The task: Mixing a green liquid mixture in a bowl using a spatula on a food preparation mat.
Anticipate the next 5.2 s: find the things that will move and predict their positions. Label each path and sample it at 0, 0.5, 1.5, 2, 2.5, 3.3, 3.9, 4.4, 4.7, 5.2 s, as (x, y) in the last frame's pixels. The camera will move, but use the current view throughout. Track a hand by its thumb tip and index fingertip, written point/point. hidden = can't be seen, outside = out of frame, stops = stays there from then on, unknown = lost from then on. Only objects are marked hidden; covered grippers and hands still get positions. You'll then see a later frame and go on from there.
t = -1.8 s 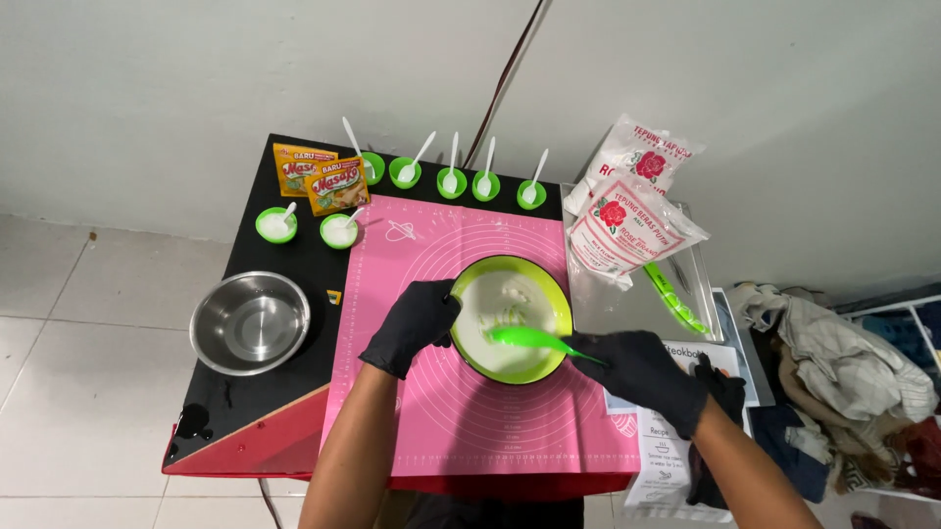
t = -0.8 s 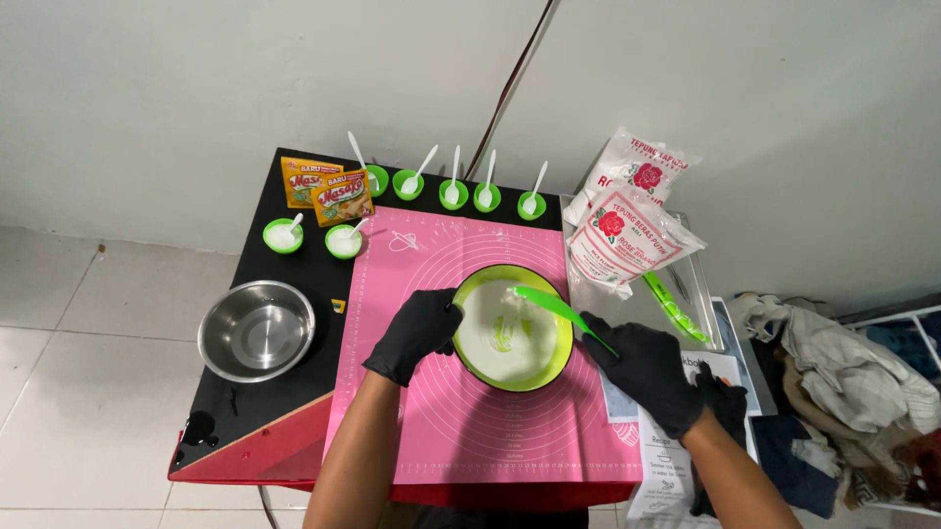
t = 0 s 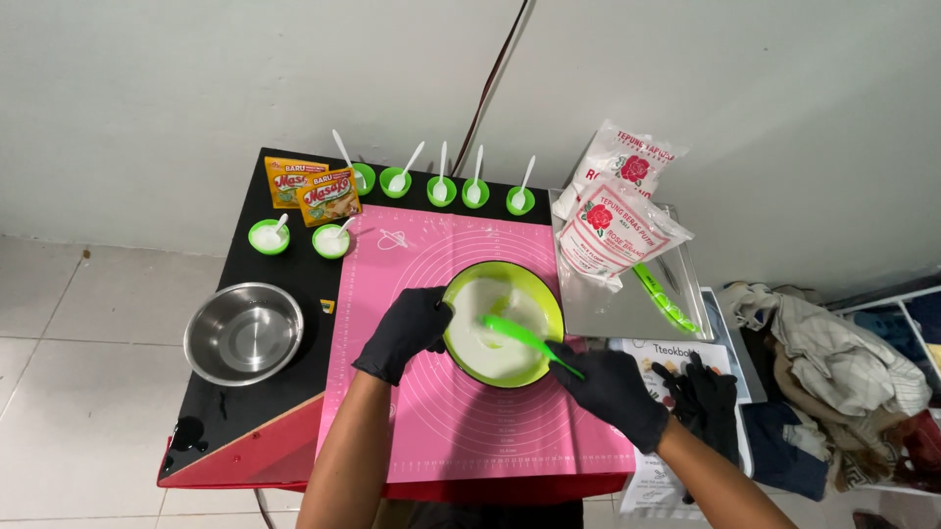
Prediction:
green plastic spatula: (529, 339) (544, 312) (549, 307) (547, 287) (556, 282) (568, 321) (549, 337) (531, 302) (568, 295) (528, 299)
left hand: (449, 309)/(460, 307) (448, 310)/(460, 307) (448, 300)/(454, 283) (453, 292)/(460, 272) stops
right hand: (551, 364)/(550, 353) (565, 340)/(573, 330) (563, 327)/(561, 302) (549, 286)/(552, 287) (587, 279)/(559, 281) (602, 305)/(582, 311) (563, 316)/(552, 326) (559, 294)/(544, 302) (598, 289)/(579, 296) (548, 297)/(541, 304)

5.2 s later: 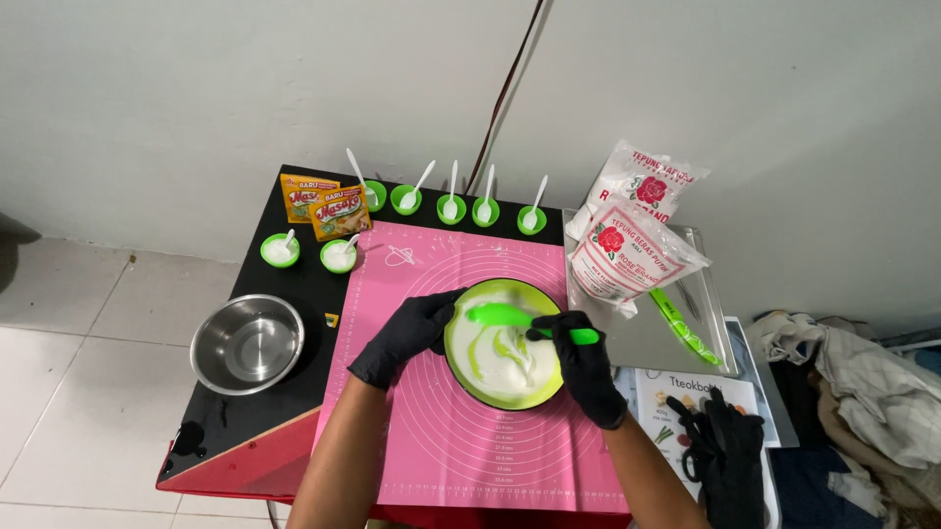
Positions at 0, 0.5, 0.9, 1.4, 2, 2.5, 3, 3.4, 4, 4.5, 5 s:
green plastic spatula: (528, 322) (568, 335) (540, 328) (563, 331) (547, 347) (525, 322) (562, 351) (524, 363) (554, 364) (547, 335) (529, 396)
left hand: (453, 309)/(466, 293) (454, 309)/(465, 293) (456, 310)/(468, 294) (456, 316)/(464, 296) (452, 328)/(459, 301) (451, 326)/(462, 297) stops
right hand: (548, 320)/(541, 328) (592, 330)/(586, 327) (562, 334)/(558, 341) (599, 323)/(586, 322) (576, 367)/(588, 357) (571, 337)/(537, 318) (594, 385)/(593, 385) (551, 391)/(535, 358) (578, 390)/(580, 394) (577, 377)/(572, 370) (561, 414)/(541, 385)

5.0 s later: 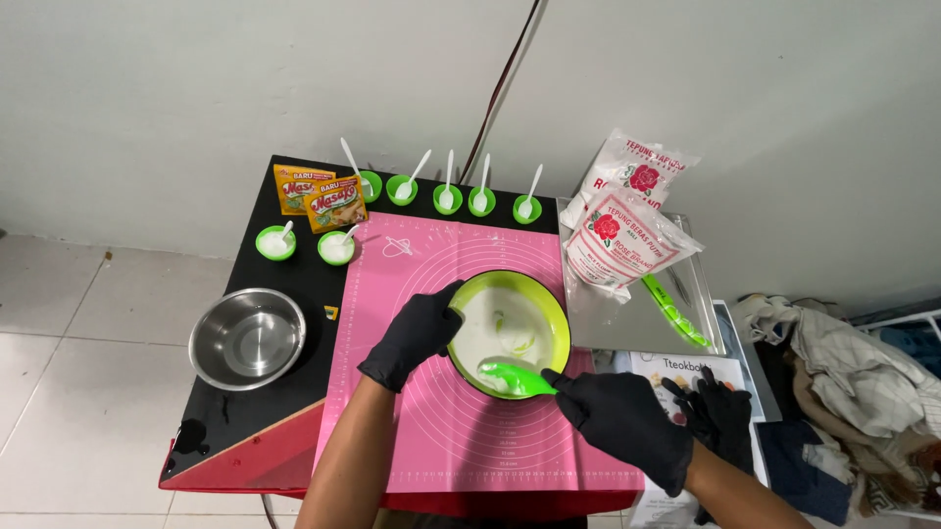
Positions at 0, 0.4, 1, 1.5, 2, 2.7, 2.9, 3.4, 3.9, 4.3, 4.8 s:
green plastic spatula: (532, 382) (548, 349) (541, 354) (531, 326) (557, 333) (544, 357) (551, 324) (530, 347) (556, 312) (519, 319) (552, 363)
right hand: (565, 398)/(544, 370) (586, 368)/(566, 346) (564, 372)/(552, 358) (554, 343)/(550, 336) (589, 358)/(577, 336) (575, 384)/(579, 388) (572, 353)/(589, 369) (560, 371)/(561, 370) (573, 336)/(577, 327) (541, 340)/(540, 340) (598, 380)/(563, 358)

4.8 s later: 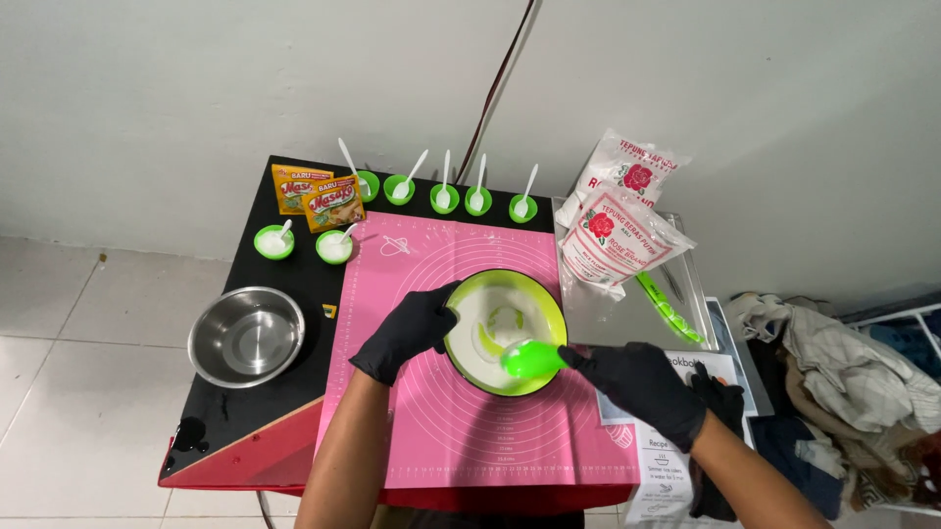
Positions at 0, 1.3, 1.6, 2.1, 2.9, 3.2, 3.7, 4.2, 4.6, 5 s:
green plastic spatula: (547, 359) (562, 349) (542, 364) (538, 328) (495, 325) (510, 364) (547, 329) (539, 377) (543, 334) (515, 341)
right hand: (592, 375)/(557, 353) (578, 368)/(579, 363) (561, 379)/(559, 370) (572, 362)/(558, 326) (524, 346)/(515, 334) (553, 373)/(529, 362) (579, 351)/(568, 337) (567, 384)/(569, 383) (573, 354)/(575, 353) (540, 362)/(536, 356)

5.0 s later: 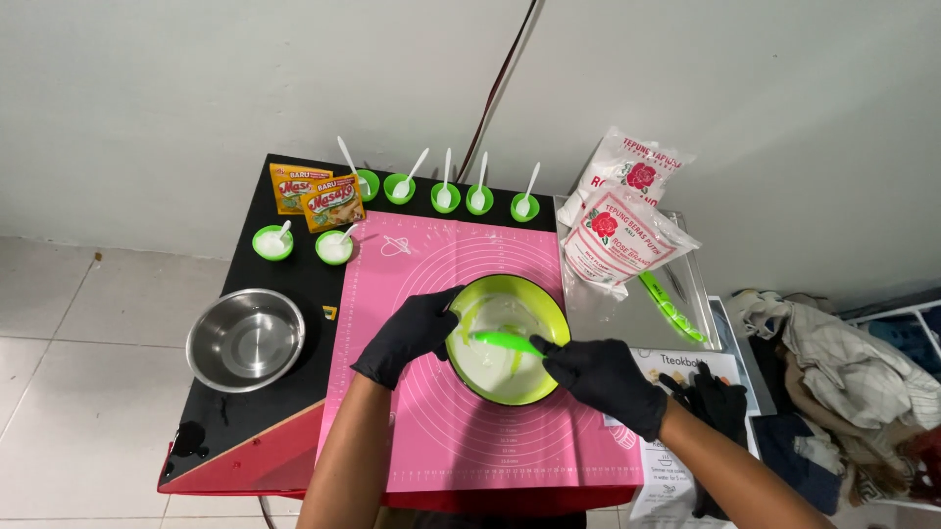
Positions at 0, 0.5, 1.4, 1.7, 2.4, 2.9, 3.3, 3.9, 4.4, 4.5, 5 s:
green plastic spatula: (519, 342) (537, 327) (534, 310) (529, 353) (550, 369) stops
metal spoon: hidden hidden hidden hidden hidden hidden (742, 210) (710, 148) (677, 158) (671, 160) (660, 157)
right hand: (544, 364)/(541, 357) (561, 351)/(560, 349) (554, 333)/(557, 335) (560, 376)/(559, 370) (680, 275)/(686, 270) (679, 282)/(678, 283) (758, 245)/(758, 250) (752, 155)/(752, 162) (698, 159)/(700, 162) (691, 158)/(690, 158) (672, 154)/(670, 158)

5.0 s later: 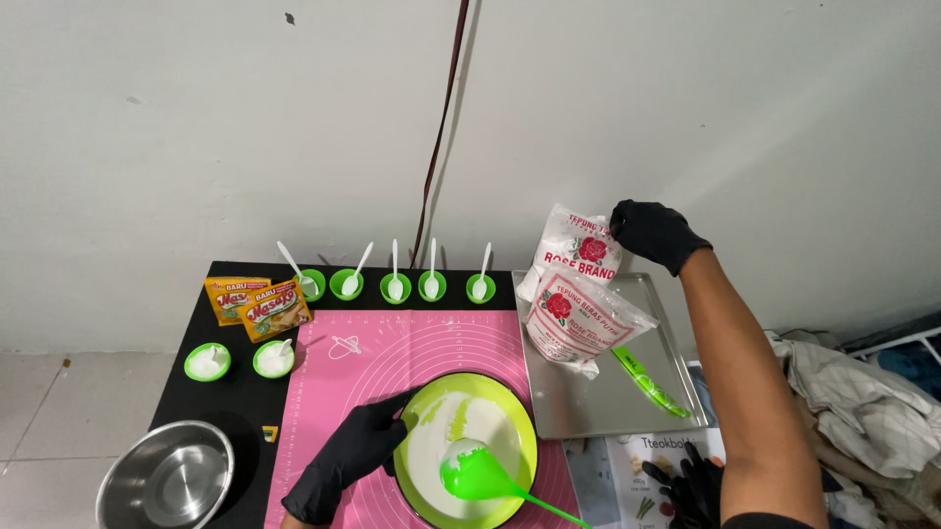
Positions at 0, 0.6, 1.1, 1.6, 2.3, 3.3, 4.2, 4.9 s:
metal spoon: (607, 229) (625, 234) (636, 231) (648, 231) stops
right hand: (618, 227)/(618, 229) (634, 229)/(638, 232) (650, 226)/(658, 232) (667, 230)/(672, 233) (670, 224)/(681, 226) (658, 227)/(671, 223) (669, 226)/(679, 226) (668, 224)/(682, 225)

